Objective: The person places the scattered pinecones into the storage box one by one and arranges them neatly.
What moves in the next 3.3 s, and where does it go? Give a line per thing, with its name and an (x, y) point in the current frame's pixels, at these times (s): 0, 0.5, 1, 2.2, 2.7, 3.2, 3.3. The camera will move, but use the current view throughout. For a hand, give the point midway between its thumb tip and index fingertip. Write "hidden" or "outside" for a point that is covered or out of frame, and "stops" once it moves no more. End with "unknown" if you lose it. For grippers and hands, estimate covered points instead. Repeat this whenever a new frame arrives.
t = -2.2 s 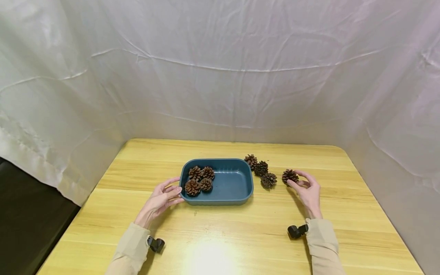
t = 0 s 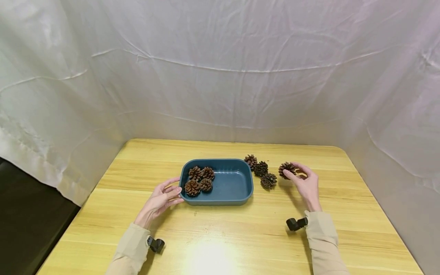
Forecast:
brown open pinecone: (287, 170) (279, 168) (267, 169) (241, 175) (231, 180) (225, 183) (223, 184)
right hand: (289, 166) (281, 164) (269, 165) (241, 173) (231, 177) (225, 181) (223, 181)

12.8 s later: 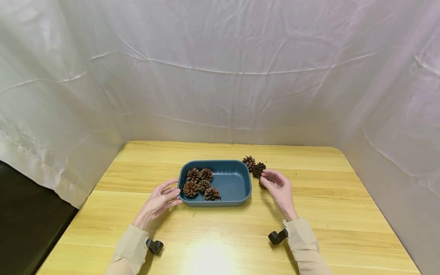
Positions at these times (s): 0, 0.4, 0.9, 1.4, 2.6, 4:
right hand: (264, 175) (270, 174) (275, 174) (276, 176) (271, 176) (270, 178)

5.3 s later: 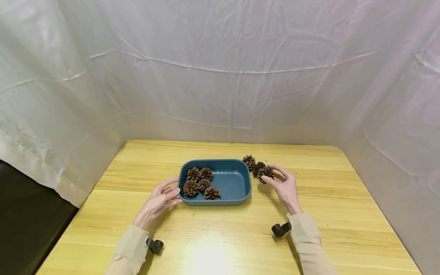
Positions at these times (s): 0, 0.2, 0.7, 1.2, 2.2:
dark grey-brown pinecone: (266, 174) (266, 172) (266, 165) (264, 160) hidden
right hand: (267, 170) (266, 168) (266, 162) (263, 156) unknown

